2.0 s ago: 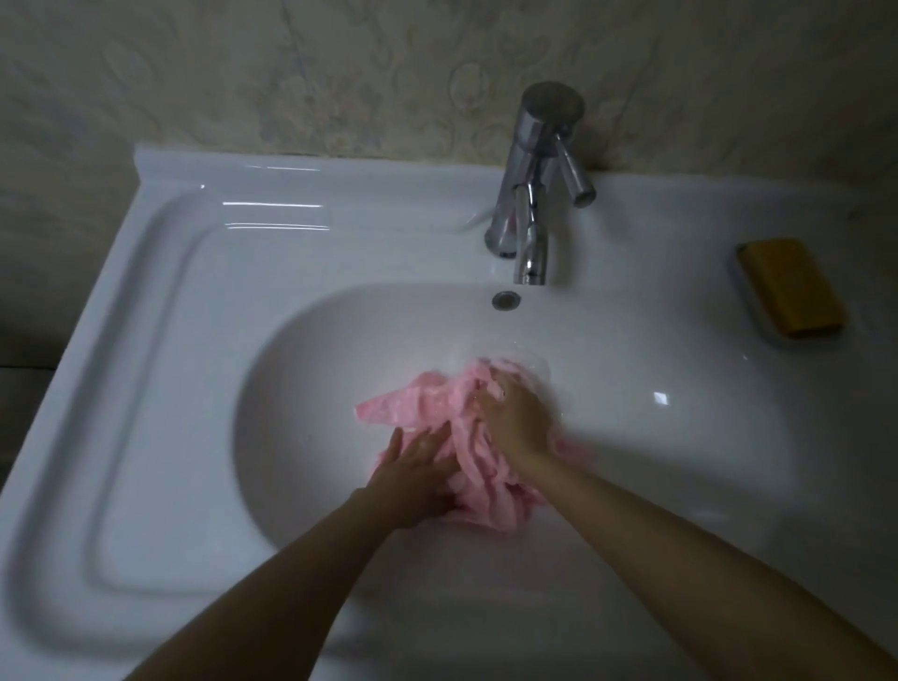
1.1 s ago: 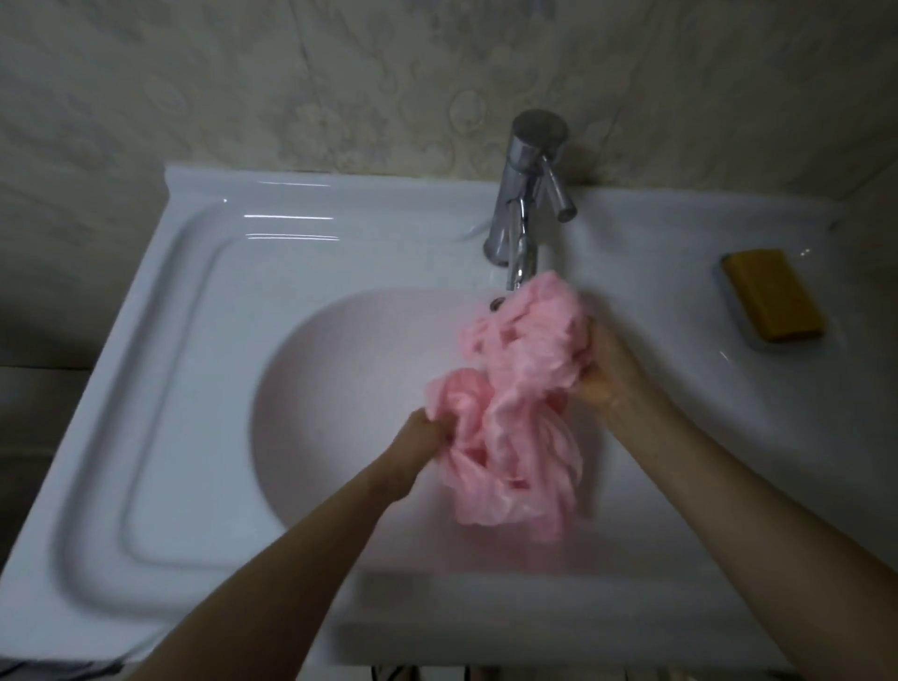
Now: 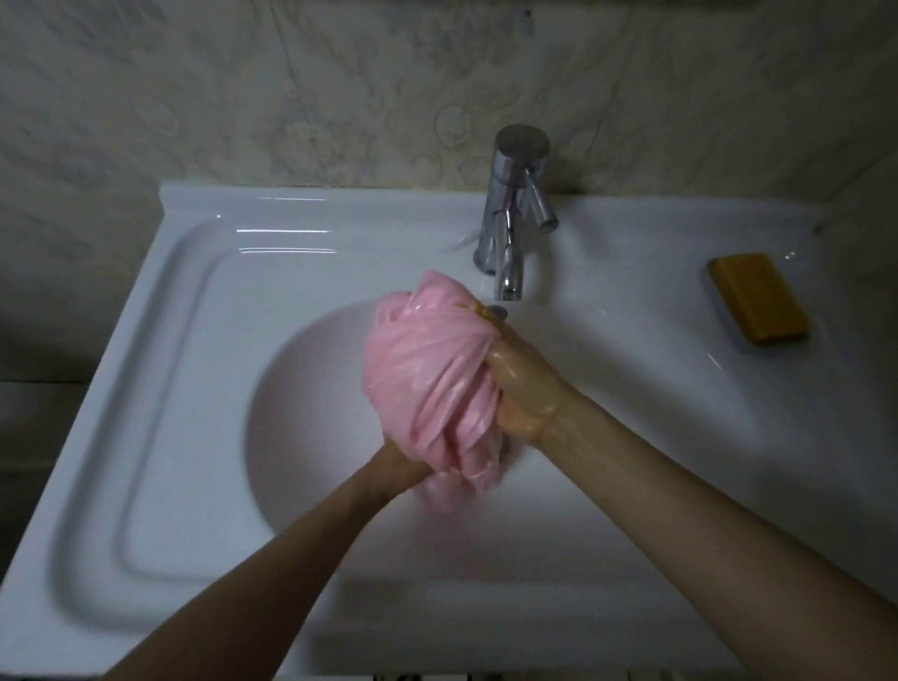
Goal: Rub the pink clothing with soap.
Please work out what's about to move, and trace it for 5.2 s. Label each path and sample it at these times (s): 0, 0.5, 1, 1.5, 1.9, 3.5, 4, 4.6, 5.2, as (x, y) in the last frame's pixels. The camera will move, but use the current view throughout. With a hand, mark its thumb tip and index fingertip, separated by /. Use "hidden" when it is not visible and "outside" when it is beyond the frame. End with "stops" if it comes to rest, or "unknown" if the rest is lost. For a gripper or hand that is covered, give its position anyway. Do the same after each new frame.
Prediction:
pink clothing: (432, 382) (484, 449) (438, 465) (448, 452) (450, 445) (474, 434) (445, 436) (447, 472) (463, 447)
left hand: (473, 484)/(442, 446) (477, 513)/(466, 418) (466, 523)/(445, 513) (475, 496)/(478, 457) (461, 493)/(469, 462) (424, 433)/(407, 420) (448, 489)/(437, 436) (431, 474)/(421, 427) (424, 459)/(421, 417)
right hand: (429, 337)/(428, 319) (559, 387)/(580, 382) (471, 459)/(471, 445) (481, 410)/(481, 404) (473, 414)/(479, 414) (547, 400)/(551, 396) (455, 438)/(469, 403) (403, 487)/(389, 475) (489, 415)/(488, 396)

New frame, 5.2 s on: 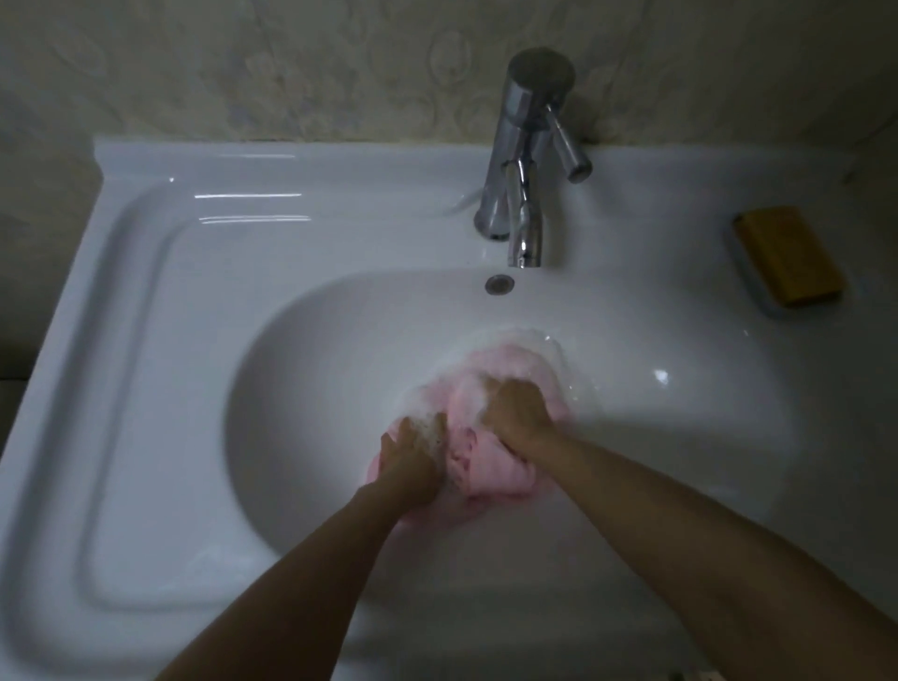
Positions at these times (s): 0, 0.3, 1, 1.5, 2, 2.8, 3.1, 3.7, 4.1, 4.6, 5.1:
pink clothing: (470, 435) (473, 471) (472, 445) (479, 447) (478, 423) (526, 396) (526, 392) (552, 421) (552, 432) (633, 418) (600, 365)
left hand: (429, 451)/(422, 405) (438, 473)/(432, 427) (447, 456)/(435, 437) (462, 486)/(436, 420) (416, 386)/(379, 379) (382, 325)/(436, 345) (473, 403)/(445, 349) (486, 285)/(517, 317) (493, 270)/(526, 300) (499, 79)/(476, 160) (456, 52)/(448, 143)
right hand: (496, 400)/(493, 378) (472, 507)/(462, 454) (490, 400)/(486, 378) (484, 401)/(488, 398) (547, 364)/(531, 357) (664, 354)/(646, 354) (620, 360)/(595, 341) (591, 365)/(604, 338) (539, 404)/(567, 388) (697, 269)/(767, 225) (801, 169)/(869, 131)

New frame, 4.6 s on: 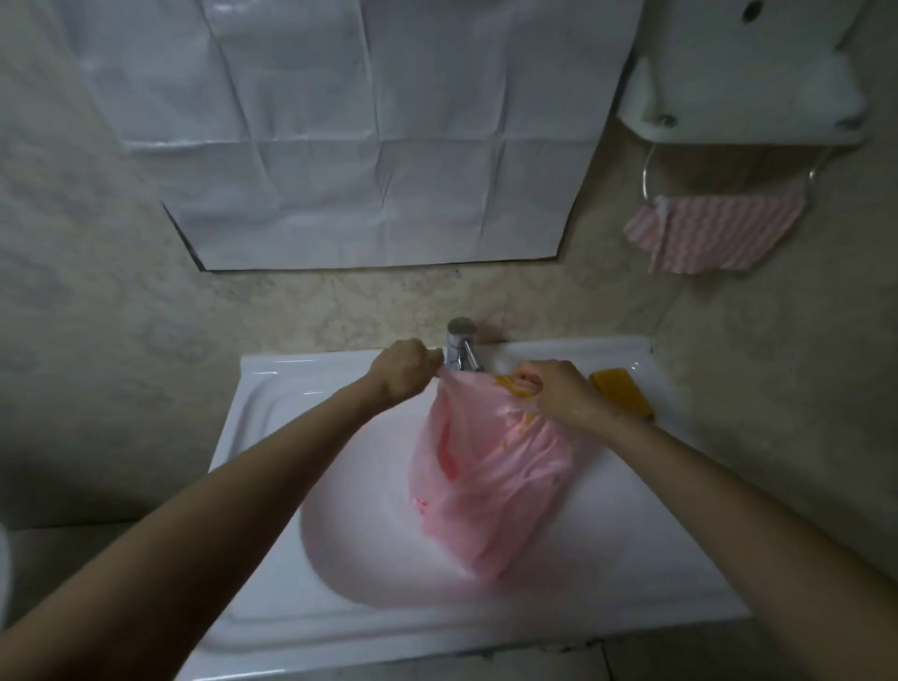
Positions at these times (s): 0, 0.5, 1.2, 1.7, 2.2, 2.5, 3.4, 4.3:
pink clothing: (488, 466) (471, 445) (444, 432) (435, 434) (448, 439) (447, 431) (471, 421) (492, 343)
left hand: (431, 356)/(428, 376) (417, 355)/(417, 372) (372, 312)/(383, 329) (350, 365)/(352, 358) (420, 328)/(426, 344) (437, 320)/(424, 329) (317, 325)/(321, 328) (494, 56)/(504, 43)
right hand: (504, 410)/(517, 396) (525, 378)/(525, 373) (535, 395)/(529, 368) (571, 336)/(572, 324) (474, 331)/(485, 320) (540, 315)/(533, 311) (615, 296)/(607, 296) (493, 129)/(503, 95)

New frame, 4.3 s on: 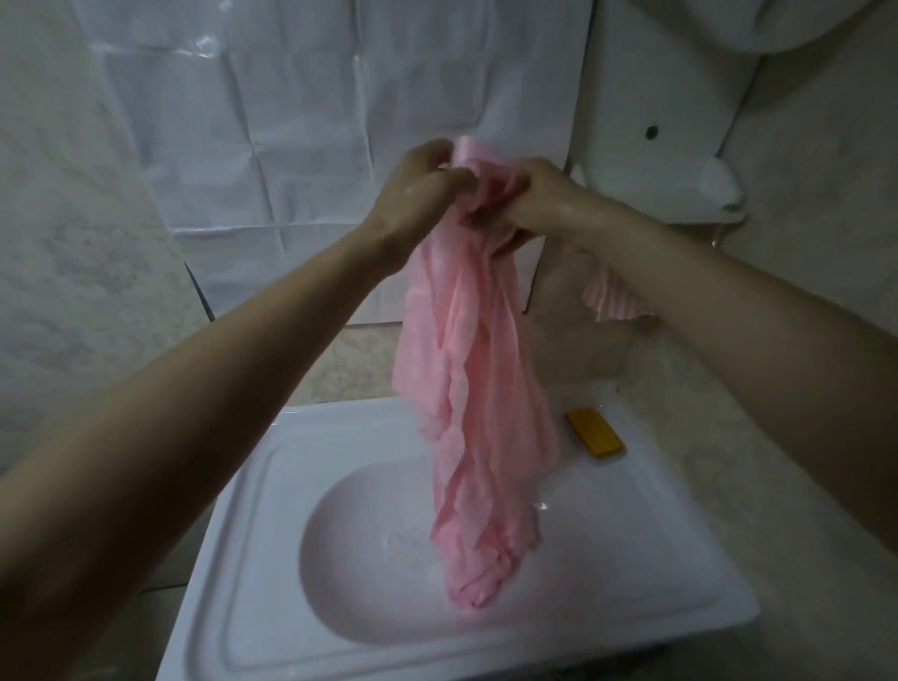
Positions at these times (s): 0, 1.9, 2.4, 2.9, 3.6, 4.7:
pink clothing: (474, 379) (430, 462) (442, 571) (437, 587) (434, 571) (446, 566)
left hand: (466, 186)/(472, 174) (415, 426)/(402, 402) (408, 605)/(399, 531) (425, 623)/(417, 591) (423, 602)/(406, 587) (424, 592)/(410, 562)
right hand: (468, 225)/(473, 202) (465, 466)/(460, 460) (469, 514)/(498, 522) (430, 565)/(425, 552) (440, 528)/(443, 523) (448, 521)/(451, 529)

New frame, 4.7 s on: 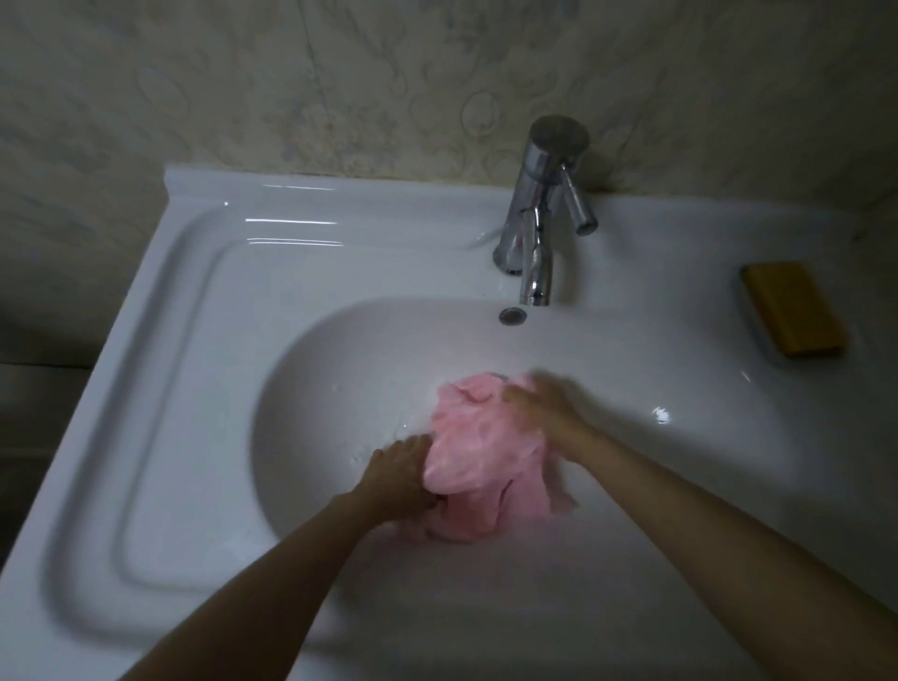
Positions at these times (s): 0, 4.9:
pink clothing: (484, 461) (491, 484)
left hand: (445, 503)/(431, 438) (481, 509)/(449, 463)
right hand: (497, 398)/(499, 408) (494, 437)/(500, 410)

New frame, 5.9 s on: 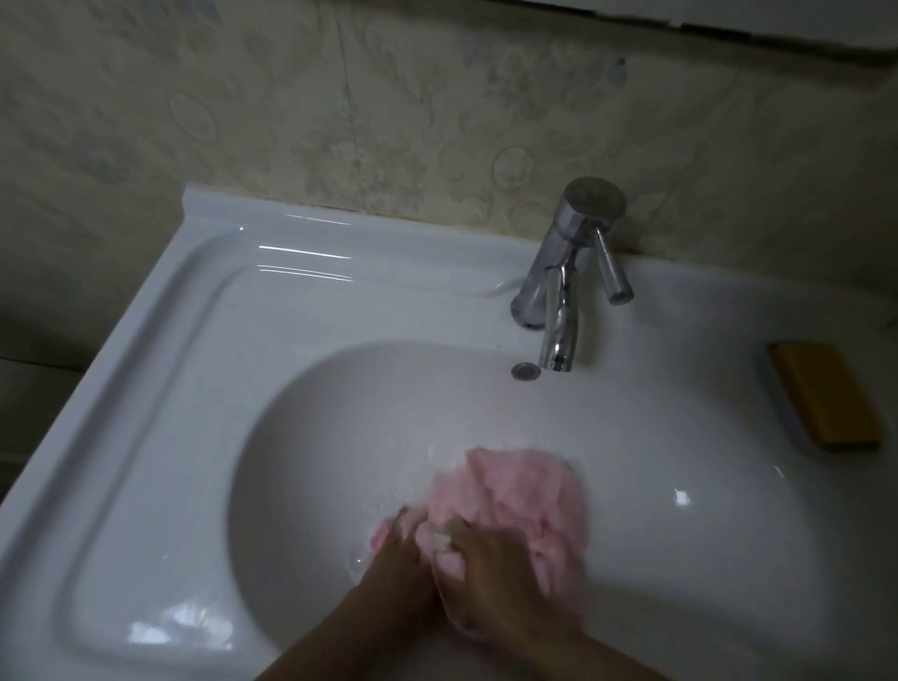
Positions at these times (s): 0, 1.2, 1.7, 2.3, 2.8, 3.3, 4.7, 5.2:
pink clothing: (502, 527) (541, 467) (528, 508) (487, 537) (490, 525) (488, 516) hidden hidden
left hand: (435, 578)/(434, 533) (453, 503)/(461, 494) (503, 529)/(490, 440) (449, 568)/(433, 528) (443, 551)/(417, 532) (442, 561)/(438, 488) unknown
right hand: (438, 559)/(439, 570) (569, 468)/(543, 458) (501, 489)/(557, 412) (451, 517)/(457, 487) (474, 461)/(465, 463) (477, 452)/(464, 458) unknown

